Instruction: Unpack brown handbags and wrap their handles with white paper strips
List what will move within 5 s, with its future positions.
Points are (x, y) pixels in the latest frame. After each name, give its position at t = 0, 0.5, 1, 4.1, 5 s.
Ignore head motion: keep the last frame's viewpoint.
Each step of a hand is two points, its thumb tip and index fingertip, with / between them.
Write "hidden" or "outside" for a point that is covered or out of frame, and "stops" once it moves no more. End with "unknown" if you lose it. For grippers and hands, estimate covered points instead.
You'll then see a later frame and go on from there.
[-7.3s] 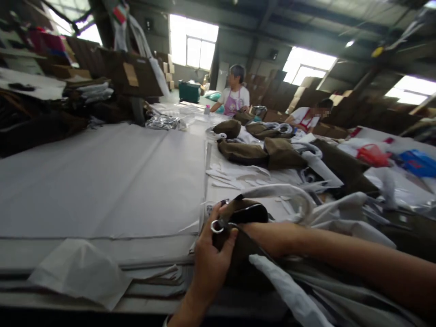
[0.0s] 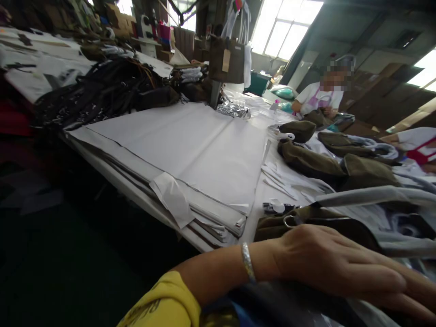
brown handbag with white-wrapped handles: hidden (335, 266) (335, 266) (342, 278) (322, 239)
large white tissue paper sheet: (191, 150) (191, 149) (194, 143) hidden (397, 285)

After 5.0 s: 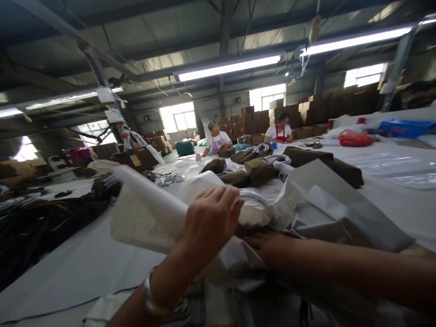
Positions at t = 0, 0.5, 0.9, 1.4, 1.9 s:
brown handbag with white-wrapped handles: (240, 233) (234, 223) (239, 226) stops
left hand: (243, 209)/(243, 203) (234, 240)/(231, 234) (219, 222)/(218, 232) (221, 224)/(216, 232) (226, 229)/(225, 234)

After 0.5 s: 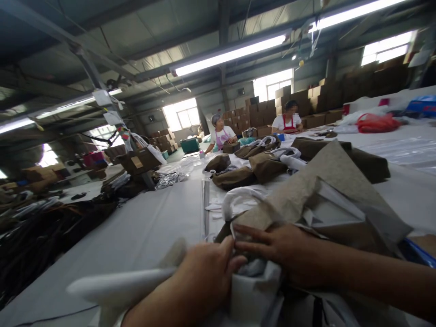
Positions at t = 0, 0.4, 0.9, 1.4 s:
left hand: (234, 254)/(231, 245) (221, 227)/(220, 237) (224, 227)/(219, 236) (229, 233)/(228, 238)
right hand: (286, 267)/(236, 248) (290, 295)/(235, 257) stops

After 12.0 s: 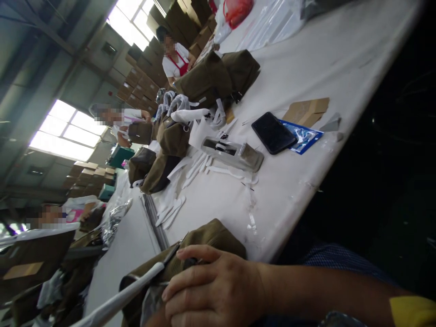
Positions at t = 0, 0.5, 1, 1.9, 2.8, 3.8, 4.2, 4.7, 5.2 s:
brown handbag with white-wrapped handles: (191, 263) (191, 264) (164, 312) outside (181, 294) outside outside outside hidden
right hand: outside/(176, 325) outside (185, 315)/(174, 307) (176, 269)/(185, 253) (195, 231)/(199, 216) outside outside/(130, 312) (146, 322)/(114, 303) (221, 195)/(216, 194)

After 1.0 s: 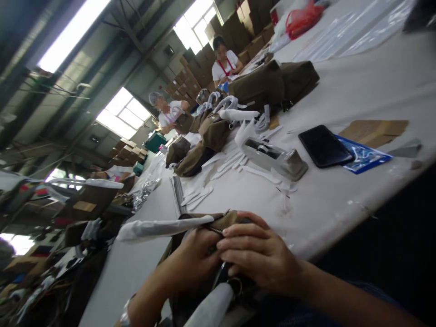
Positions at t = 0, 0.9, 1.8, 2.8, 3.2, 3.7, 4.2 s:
brown handbag with white-wrapped handles: (208, 263) (197, 293) (212, 261) outside outside outside hidden
right hand: (229, 269)/(223, 259) (225, 233)/(230, 225) (243, 209)/(243, 200) (207, 272)/(176, 288) (186, 262)/(190, 249) (194, 265)/(178, 238) (258, 191)/(252, 189)

